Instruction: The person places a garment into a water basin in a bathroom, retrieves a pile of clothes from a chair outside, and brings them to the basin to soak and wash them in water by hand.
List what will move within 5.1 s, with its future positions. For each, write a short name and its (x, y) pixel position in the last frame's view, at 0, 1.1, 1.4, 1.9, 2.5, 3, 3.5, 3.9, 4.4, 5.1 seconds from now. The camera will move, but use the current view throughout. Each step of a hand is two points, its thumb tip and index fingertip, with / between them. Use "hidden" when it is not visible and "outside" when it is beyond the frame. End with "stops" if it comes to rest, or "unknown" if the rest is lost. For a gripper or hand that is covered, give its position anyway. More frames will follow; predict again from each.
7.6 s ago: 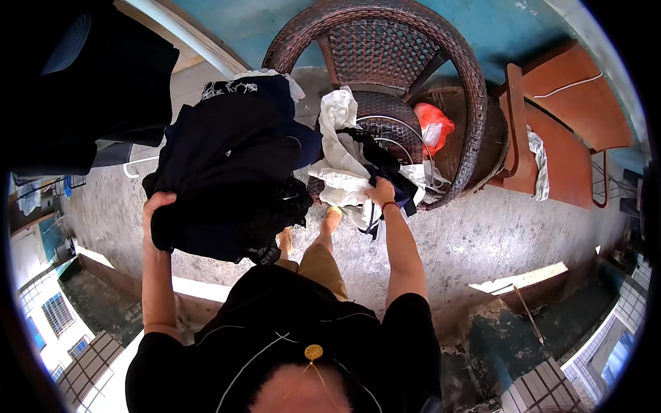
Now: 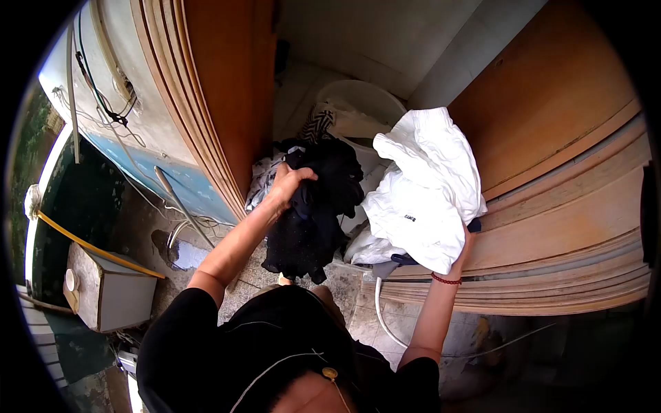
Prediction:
pile of mixed clothes: (308, 204) (324, 165) (317, 178) (313, 163) (331, 113) (330, 112) (327, 118) (331, 106) (328, 114) (326, 115)
navy garment with drawstring: (405, 258) (370, 83) (371, 86) (360, 82) (404, 26) (381, 81) (380, 100) (403, 24) (376, 74) (373, 87)
grey garment with black trim: hidden (373, 138) (366, 131) (356, 122) (346, 114) (337, 110) (334, 117) (340, 104) (337, 112) (334, 111)
cream garment: (429, 170) (342, 130) (340, 143) (324, 133) (316, 120) (309, 109) (312, 120) (321, 112) (315, 121) (312, 120)
left hand: (313, 173)/(306, 170) (313, 159)/(323, 158) (321, 165)/(328, 168) (333, 150)/(331, 153) (312, 110)/(313, 112) (306, 105)/(307, 110) (305, 112)/(307, 116) (314, 103)/(314, 106) (309, 111)/(307, 115) (309, 112)/(306, 115)
right hand: (450, 204)/(449, 197) (322, 172)/(327, 159) (373, 143)/(364, 137) (378, 118)/(359, 108) (413, 31)/(400, 26) (374, 128)/(370, 121) (375, 137)/(375, 139) (410, 70)/(407, 69) (386, 124)/(386, 125) (396, 131)/(399, 135)

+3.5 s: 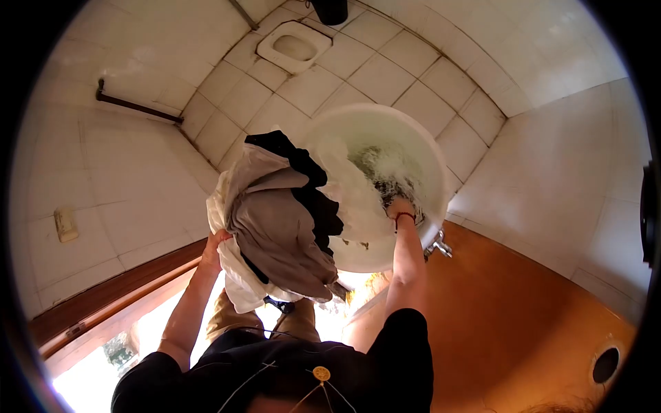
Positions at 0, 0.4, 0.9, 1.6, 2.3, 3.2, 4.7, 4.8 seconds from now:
navy garment with drawstring: (393, 189) (353, 220) (368, 175) (362, 188) (343, 185) (343, 185) (377, 200) (382, 203)
cream garment: (229, 248) (232, 250) (234, 249) (233, 242) (230, 238) (232, 246) (238, 255) (238, 258)
left hand: (223, 233)/(229, 235) (228, 230)/(232, 230) (230, 232)/(234, 226) (231, 230)/(238, 219) stops
right hand: (393, 203)/(396, 200) (452, 198)/(450, 187) (395, 216)/(401, 211) (408, 231)/(412, 234) (414, 139)/(439, 139) (328, 117)/(338, 108) (348, 184)/(366, 166) (354, 184)/(369, 170)

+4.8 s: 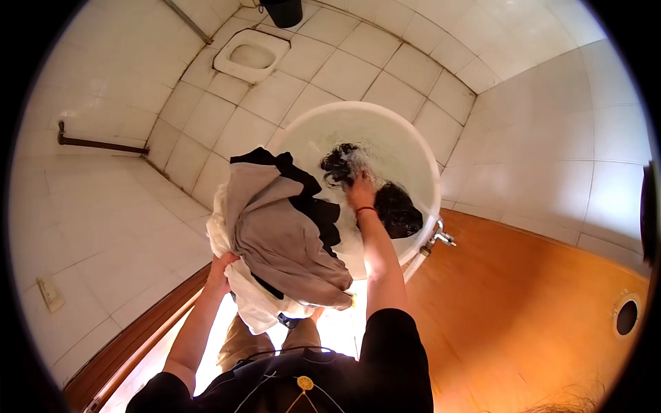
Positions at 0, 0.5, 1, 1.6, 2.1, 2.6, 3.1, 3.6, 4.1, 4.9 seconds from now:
pile of mixed clothes: (273, 240) (266, 240) (265, 241) (244, 249) (251, 242) (263, 231) (263, 235) (265, 231) stops
navy garment with drawstring: (380, 196) (386, 171) (440, 56) (320, 109) stops
grey garment with black trim: (289, 229) (281, 231) (280, 229) (260, 221) (363, 186) (390, 199) (374, 182) (381, 184) (371, 202) (394, 218)
black garment: hidden hidden hidden (275, 280) (290, 215) (319, 190) (315, 187) (323, 188) stops
cream garment: (245, 284) (246, 276) (245, 273) (242, 259) (247, 240) (263, 226) (263, 227) (265, 225) stops
right hand: (344, 183)/(357, 167) (417, 142)/(415, 143) (477, 117)/(483, 98) (264, 246)/(273, 233) (381, 180)/(389, 168) (354, 189)/(358, 185) (386, 168)/(383, 164) (360, 198)/(366, 188) (372, 189)/(375, 183) (379, 187)/(383, 184)

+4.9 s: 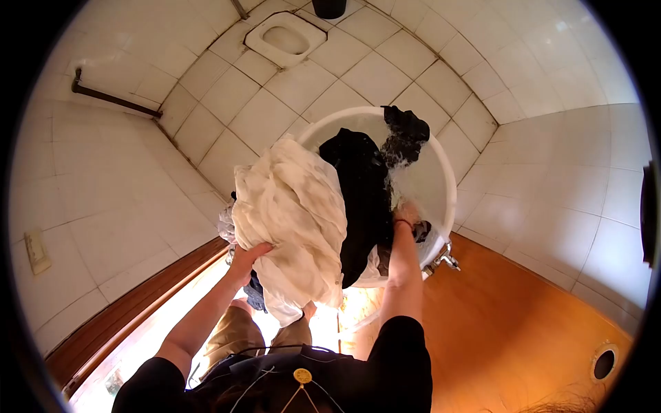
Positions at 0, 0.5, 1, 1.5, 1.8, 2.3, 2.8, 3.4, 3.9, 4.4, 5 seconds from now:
grey garment with black trim: (408, 232) (415, 212) (406, 192) (486, 145) (550, 118) (429, 147) stops
black garment: (362, 196) (356, 196) (359, 191) (354, 195) (355, 193) (359, 194) (392, 180) (410, 181) (399, 178) (397, 201) (379, 196)
right hand: (400, 200)/(404, 198) (450, 206)/(464, 190) (392, 207)/(397, 209) (575, 99)/(564, 89) unknown

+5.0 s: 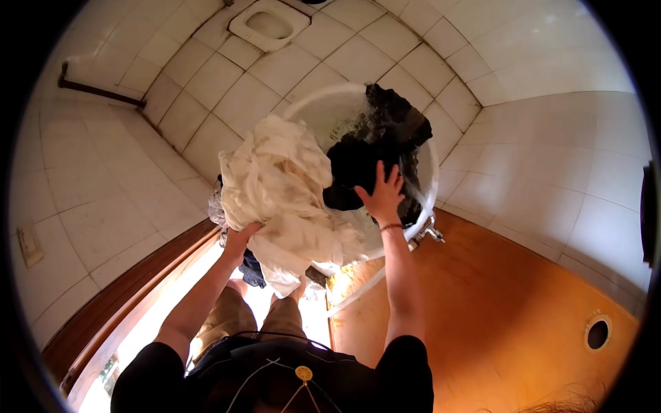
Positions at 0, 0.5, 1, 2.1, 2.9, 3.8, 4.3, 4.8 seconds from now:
pile of mixed clothes: (274, 206) (275, 202) (272, 203) (267, 204) (263, 213) (258, 218) (262, 211) (265, 206)
black garment: (364, 173) (371, 174) (378, 161) (362, 159) (507, 68) (380, 113) stops
cream garment: (286, 194) (285, 190) (282, 189) (278, 190) (274, 192) (343, 169) (324, 140) (337, 164)
right hand: (362, 188)/(387, 163) (360, 174)/(367, 172) (439, 158)/(457, 171) (380, 155)/(388, 166) (566, 119)/(555, 105) (414, 163)/(416, 157) (321, 190)/(335, 161) (340, 201)/(348, 184)

